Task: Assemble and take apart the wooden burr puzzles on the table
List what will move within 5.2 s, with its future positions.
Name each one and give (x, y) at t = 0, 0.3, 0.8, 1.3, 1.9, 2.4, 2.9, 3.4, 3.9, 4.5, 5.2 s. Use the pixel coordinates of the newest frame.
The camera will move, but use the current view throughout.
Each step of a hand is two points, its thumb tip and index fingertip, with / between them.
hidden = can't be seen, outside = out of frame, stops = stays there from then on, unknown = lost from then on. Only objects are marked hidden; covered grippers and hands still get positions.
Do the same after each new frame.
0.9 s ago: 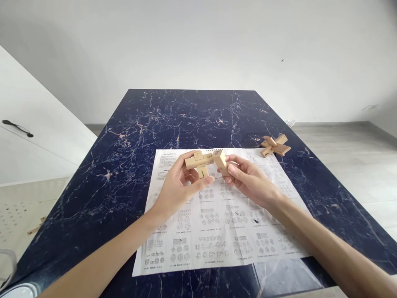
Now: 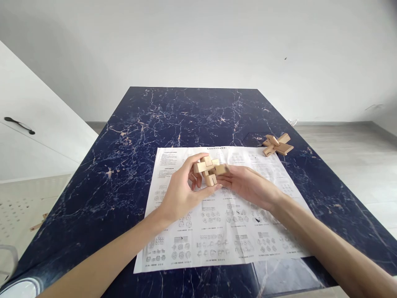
wooden burr puzzle of square bars: (207, 169) (208, 169) (206, 168) (206, 170) (211, 175) (211, 176) (213, 176) (215, 181) (215, 182) (222, 165) (268, 160)
square wooden puzzle bar: (220, 170) (226, 179) (219, 171) (217, 170) (223, 175) (223, 175) (226, 173) hidden hidden hidden hidden
left hand: (222, 186)/(209, 158) (223, 188)/(210, 159) (218, 184)/(208, 157) (216, 184)/(207, 158) (224, 193)/(215, 165) (227, 196)/(218, 164) (225, 201)/(221, 166) (228, 210)/(225, 169) (230, 204)/(222, 167) (226, 193)/(213, 159) (216, 181)/(213, 171)
right hand: (226, 166)/(211, 172) (220, 169)/(208, 169) (220, 173)/(208, 167) (219, 175)/(216, 167) (222, 180)/(215, 173) (224, 180)/(219, 173) (225, 178)/(226, 180) (227, 179)/(235, 195) (226, 172)/(234, 195) (232, 162)/(232, 183) (276, 165)/(279, 185)

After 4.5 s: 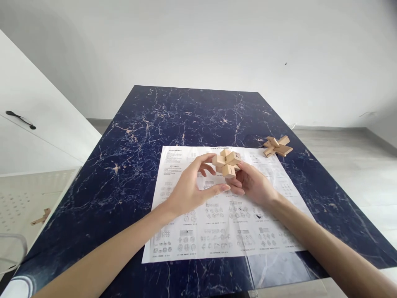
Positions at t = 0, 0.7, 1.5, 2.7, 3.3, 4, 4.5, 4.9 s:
wooden burr puzzle of square bars: (226, 163) (270, 159) (282, 167) stops
left hand: (231, 188)/(219, 157) (221, 177)/(217, 168) (188, 155)/(192, 152) (175, 150)/(161, 158) (176, 150)/(162, 157) (175, 150)/(162, 157) (176, 150)/(165, 157) (175, 151)/(160, 157)
right hand: (236, 160)/(235, 180) (277, 164)/(279, 183) (270, 205)/(273, 224) (266, 205)/(267, 224) stops

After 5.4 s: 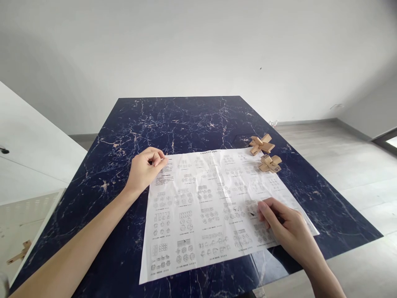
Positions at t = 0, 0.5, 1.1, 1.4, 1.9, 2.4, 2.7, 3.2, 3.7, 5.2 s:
flat wooden slat with notched slot: (264, 147) (264, 147) (264, 147) (264, 147) (264, 147) (259, 148) (248, 143) (177, 173) (180, 174) (182, 175)
flat wooden slat with open notch: (261, 143) (261, 143) (261, 143) (261, 143) (261, 143) (257, 147) (247, 144) (173, 178) (177, 179) (178, 179)
flat slotted wooden slat marked 2: (257, 142) (257, 142) (257, 142) (257, 142) (257, 142) (255, 144) (249, 142) (179, 176) (180, 177) (183, 182)
left hand: (167, 161)/(152, 170) (167, 161)/(155, 169) (167, 161)/(155, 170) (166, 162)/(148, 171) (164, 163)/(155, 170) (162, 165)/(145, 175) (166, 166)/(159, 171) (191, 202)/(181, 151) (191, 201)/(190, 159) (183, 177)/(187, 166)
right hand: (259, 204)/(262, 222) (259, 204)/(263, 222) (258, 204)/(262, 222) (259, 204)/(262, 223) (280, 166)/(288, 179) (261, 145)/(270, 149) (250, 140)/(258, 141) (185, 172)/(192, 171) (191, 174)/(193, 173) (194, 171)/(196, 171)

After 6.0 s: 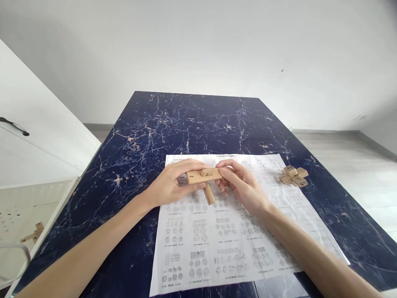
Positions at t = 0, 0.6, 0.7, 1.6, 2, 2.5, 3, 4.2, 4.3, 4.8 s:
flat wooden slat with notched slot: (203, 175) (224, 158) (221, 161) (214, 170) (211, 175) stops
flat wooden slat with open notch: (185, 180) (208, 182) (208, 177) (205, 173) (210, 170) (208, 171) (206, 169) (209, 169) (209, 169) (230, 153)
flat slotted wooden slat marked 2: (208, 192) (201, 176) (200, 173) (198, 170) (195, 166) (193, 168) (191, 166) (192, 167) (190, 166) (180, 159)
left hand: (206, 186)/(212, 171) (209, 190)/(199, 183) (208, 187)/(198, 181) (205, 178)/(204, 172) (204, 174)/(200, 172) (203, 173)/(202, 168) (199, 170)/(199, 167) (200, 170)/(200, 167) (199, 169)/(198, 166) (188, 155)/(191, 152)
right hand: (221, 168)/(218, 170) (235, 156)/(233, 160) (236, 154)/(234, 158) (215, 177)/(211, 177) (222, 169)/(221, 174) (222, 169)/(220, 173) (221, 168)/(220, 173) (224, 167)/(222, 171) (223, 167)/(221, 171) (245, 154)/(243, 162)

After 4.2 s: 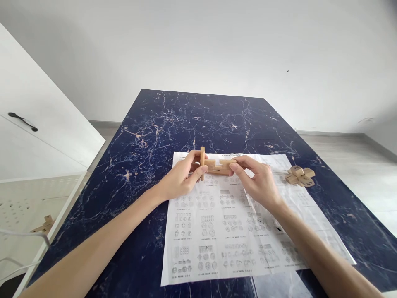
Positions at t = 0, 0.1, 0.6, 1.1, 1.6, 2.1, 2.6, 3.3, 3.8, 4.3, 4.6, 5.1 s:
wooden burr puzzle of square bars: (300, 176) (300, 176) (300, 176) (300, 176) (300, 176) (300, 176) (300, 176) (300, 176) (298, 174) (297, 171) (277, 172) (223, 179)
flat wooden slat with notched slot: (218, 171) (218, 171) (218, 171) (218, 171) (218, 171) (219, 176) (225, 184) (186, 161) (186, 162) (173, 166) stops
flat wooden slat with open notch: (219, 164) (219, 164) (238, 150) (228, 159) (218, 164) (217, 167) (229, 176) (187, 156) (180, 156) (173, 157) stops
flat slotted wooden slat marked 2: (202, 162) (201, 161) (191, 153) (208, 171) (212, 180) (210, 193) (222, 191) (185, 166) (185, 168) (168, 176) stops
left hand: (209, 166)/(208, 163) (208, 165)/(206, 162) (197, 151)/(199, 149) (211, 172)/(201, 180) (218, 182)/(207, 175) (216, 187)/(203, 184) (236, 192)/(230, 172) (193, 163)/(189, 157) (194, 164)/(193, 156) (223, 189)/(224, 189) (226, 192)/(226, 182) (231, 186)/(223, 166)
right hand: (232, 164)/(229, 168) (231, 164)/(228, 168) (253, 151)/(250, 160) (239, 159)/(236, 161) (232, 167)/(223, 164) (230, 167)/(221, 167) (232, 163)/(223, 164) (231, 168)/(223, 168) (299, 169)/(285, 163) (299, 178)/(304, 179) (290, 174)/(282, 178) (233, 180)/(228, 188)

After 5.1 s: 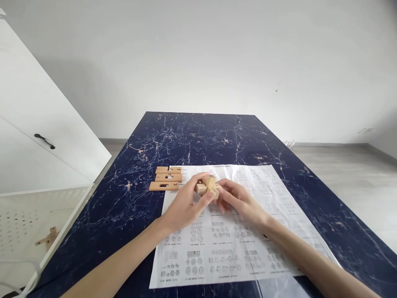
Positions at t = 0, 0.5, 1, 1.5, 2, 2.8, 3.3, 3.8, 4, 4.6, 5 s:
wooden burr puzzle of square bars: (209, 187) (213, 200) (213, 206) (215, 210) (215, 208) (215, 208) (215, 206) (215, 206) (215, 203) (223, 189) (217, 186)
left hand: (214, 192)/(211, 176) (225, 216)/(218, 182) (223, 228)/(226, 197) (229, 237)/(226, 209) (229, 234)/(224, 197) (230, 232)/(223, 189) (227, 231)/(224, 190) (227, 228)/(223, 192) (228, 224)/(220, 191) (224, 210)/(212, 177) (218, 194)/(214, 183)
right hand: (217, 188)/(215, 195) (218, 206)/(219, 211) (217, 216)/(219, 229) (218, 223)/(223, 232) (213, 217)/(222, 229) (221, 207)/(213, 207) (220, 210)/(210, 207) (218, 209)/(212, 208) (222, 208)/(217, 209) (224, 195)/(223, 196) (221, 193)/(222, 196)

